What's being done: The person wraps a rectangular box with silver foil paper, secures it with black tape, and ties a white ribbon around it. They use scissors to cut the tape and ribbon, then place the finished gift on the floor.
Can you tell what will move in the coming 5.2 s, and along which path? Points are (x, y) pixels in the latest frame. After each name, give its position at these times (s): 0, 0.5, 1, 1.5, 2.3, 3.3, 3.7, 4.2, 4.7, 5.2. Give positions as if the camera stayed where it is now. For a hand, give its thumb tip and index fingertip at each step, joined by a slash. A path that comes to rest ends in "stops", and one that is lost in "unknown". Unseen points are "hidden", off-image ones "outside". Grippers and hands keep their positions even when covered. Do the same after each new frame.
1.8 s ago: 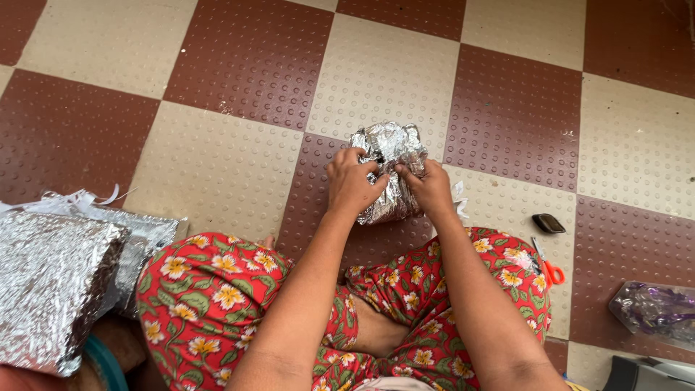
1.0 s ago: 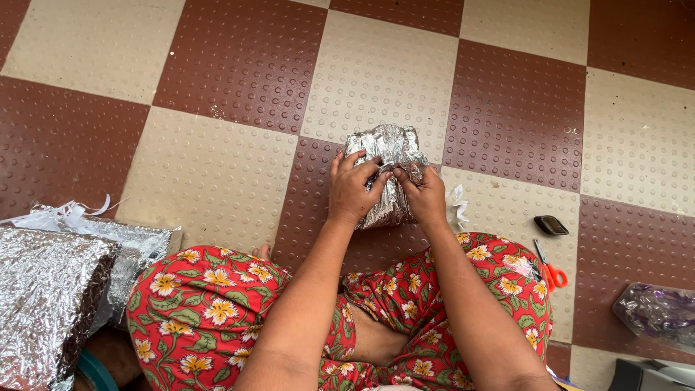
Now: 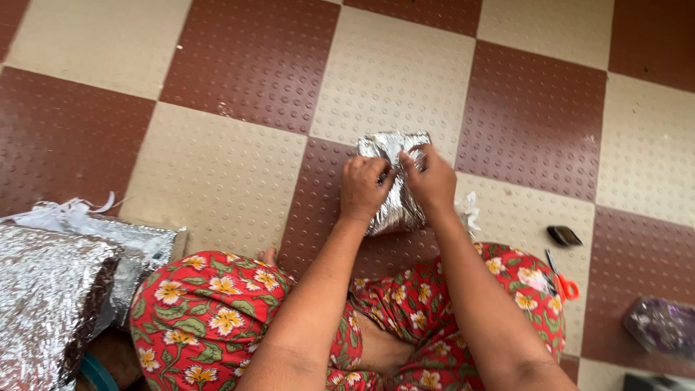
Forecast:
silver foil-wrapped box: (395, 182) (401, 176) (397, 173) (397, 175) (396, 182) (392, 181) (402, 193) (408, 196) (418, 178) (417, 180)
left hand: (396, 171)/(385, 168) (401, 166)/(387, 168) (400, 165)/(387, 166) (402, 166)/(386, 166) (403, 170)/(391, 166) (385, 169)/(347, 156) (364, 165)/(345, 173) (363, 181)/(357, 192) (366, 198)/(371, 203) (377, 163)/(366, 159)
right hand: (403, 155)/(416, 153) (410, 215)/(430, 194) (406, 190)/(413, 196) (407, 169)/(415, 160) (404, 168)/(438, 145) (365, 208)/(391, 169) (371, 201)/(390, 170) (371, 208)/(372, 173) (368, 205)/(371, 174) (385, 210)/(374, 180)

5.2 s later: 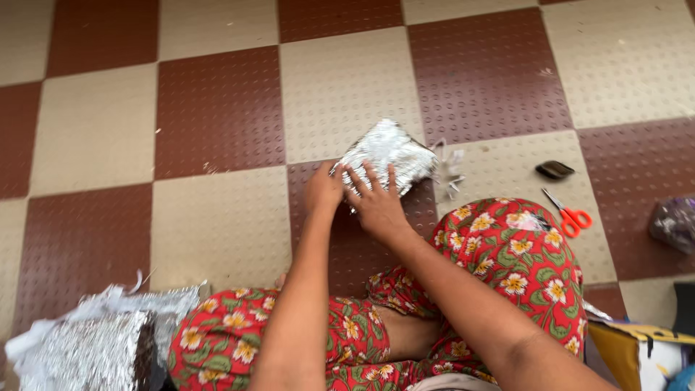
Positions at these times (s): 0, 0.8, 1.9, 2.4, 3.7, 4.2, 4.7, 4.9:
silver foil-wrapped box: (383, 165) (379, 160) (377, 159) (373, 164) (347, 198) (331, 192) stops
squashed roll of black tape: (554, 171) (554, 171) (554, 171) (554, 171) (364, 166) (362, 155) (365, 152) (368, 150)
left hand: (343, 163)/(333, 163) (384, 175)/(381, 162) (401, 199)/(378, 157) (391, 211)/(369, 164) (368, 201)/(364, 199) (353, 193)/(351, 176) (357, 188)/(342, 163) (364, 192)/(343, 166)
right hand: (363, 202)/(343, 180) (357, 219)/(351, 189) (643, 240)/(632, 225) (596, 206)/(596, 196) (368, 169)/(367, 165) (369, 154)/(362, 154) (374, 151)/(363, 152) (376, 148)/(366, 150)

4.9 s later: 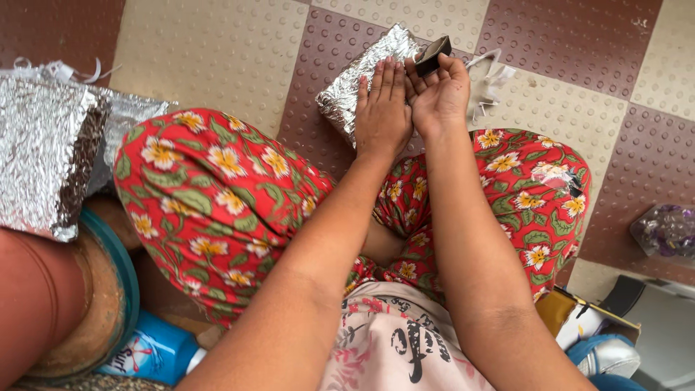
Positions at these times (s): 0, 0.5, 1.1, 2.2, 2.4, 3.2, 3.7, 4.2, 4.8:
silver foil-wrapped box: (371, 87) (374, 89) (384, 87) (391, 86) stops
squashed roll of black tape: (432, 55) (439, 60) (455, 80) (426, 93) (427, 90) (417, 94) (428, 90) (428, 91) (418, 87)
left hand: (405, 104)/(396, 63) (405, 97)/(405, 64) (421, 110)/(423, 67) (409, 79)/(411, 86) (405, 78)/(396, 59) (403, 75)/(412, 59) (411, 80)/(416, 67) (415, 82)/(421, 75) (403, 77)/(415, 64)
right hand: (444, 57)/(430, 55) (450, 68)/(440, 59) (467, 78)/(455, 84) (441, 82)/(443, 83) (450, 82)/(444, 76) (420, 111)/(428, 99) (427, 105)/(434, 96) (438, 90)/(428, 90) (412, 112)/(414, 97)

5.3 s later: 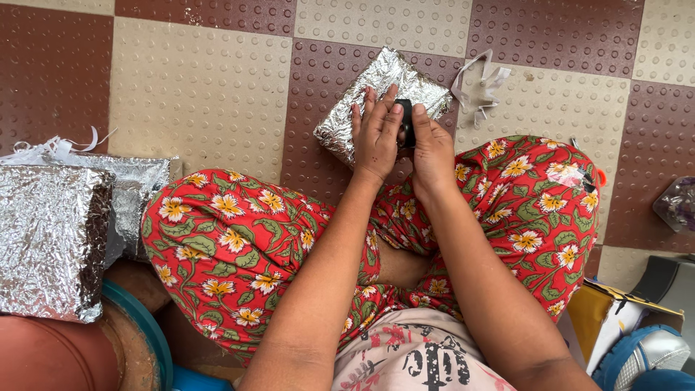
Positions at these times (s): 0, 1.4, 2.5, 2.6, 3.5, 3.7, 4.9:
squashed roll of black tape: (404, 123) (407, 128) (533, 193) (528, 194) (466, 126) (466, 121) (413, 113)
left hand: (398, 108)/(397, 88) (398, 111)/(399, 92) (394, 112)/(411, 121) (393, 112)/(410, 121) (389, 111)/(407, 120) (392, 113)/(408, 118) (417, 125)/(408, 113)
right hand: (416, 112)/(403, 127) (402, 135)/(394, 122) (553, 123)/(523, 198) (539, 128)/(523, 204) (543, 182)/(453, 111) (510, 169)/(456, 110) (429, 101)/(428, 101)

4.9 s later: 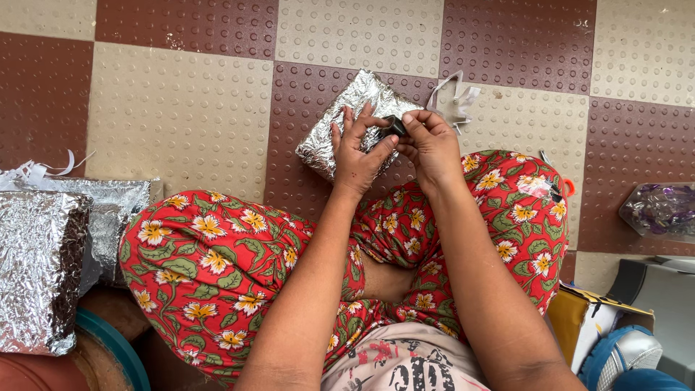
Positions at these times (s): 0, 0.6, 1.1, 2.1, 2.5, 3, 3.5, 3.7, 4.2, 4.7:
squashed roll of black tape: (394, 128) (392, 128) (396, 124) (397, 128) (397, 135) (425, 120) (509, 169) (507, 184) (493, 188) (497, 163)
left hand: (399, 140)/(390, 128) (397, 140)/(396, 132) (394, 135)/(395, 131) (392, 133)/(391, 128) (395, 136)/(394, 131) (384, 132)/(388, 115) (382, 140)/(391, 126) stops
right hand: (409, 116)/(409, 116) (404, 135)/(405, 130) (401, 145)/(413, 119) (408, 117)/(399, 119) (405, 129)/(403, 125) (442, 122)/(440, 107) (550, 207)/(548, 187) (550, 222)/(545, 201) (527, 217)/(523, 173) (563, 142)/(542, 122)

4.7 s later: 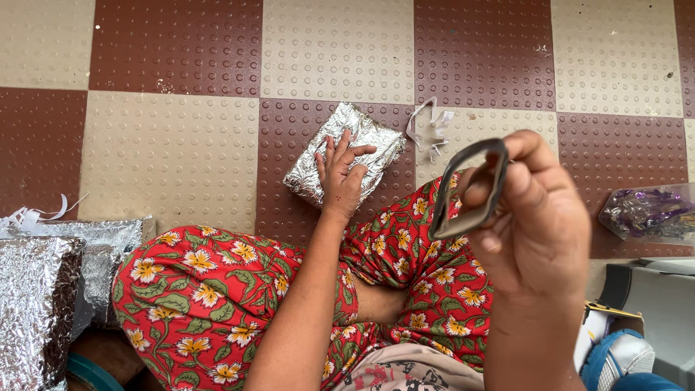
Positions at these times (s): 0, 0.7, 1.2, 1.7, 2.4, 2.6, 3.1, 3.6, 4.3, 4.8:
squashed roll of black tape: (469, 189) (354, 264) (365, 244) (506, 266) (469, 281) (470, 261) (409, 154) (383, 146) (376, 139) (376, 143)
left hand: (365, 167)/(375, 152) (363, 162)/(376, 146) (360, 157)/(375, 144) (359, 160)/(376, 146) (359, 162)/(376, 148) (360, 161)/(377, 148) (364, 162)/(377, 150) (383, 163)/(375, 153) stops
right hand: (525, 168)/(506, 150) (361, 283)/(359, 262) (368, 256)/(375, 243) (524, 287)/(511, 240) (506, 294)/(494, 253) (511, 272)/(496, 239) (434, 155)/(428, 142) (392, 146)/(396, 133) (384, 149)/(384, 143) (387, 154)/(387, 144)

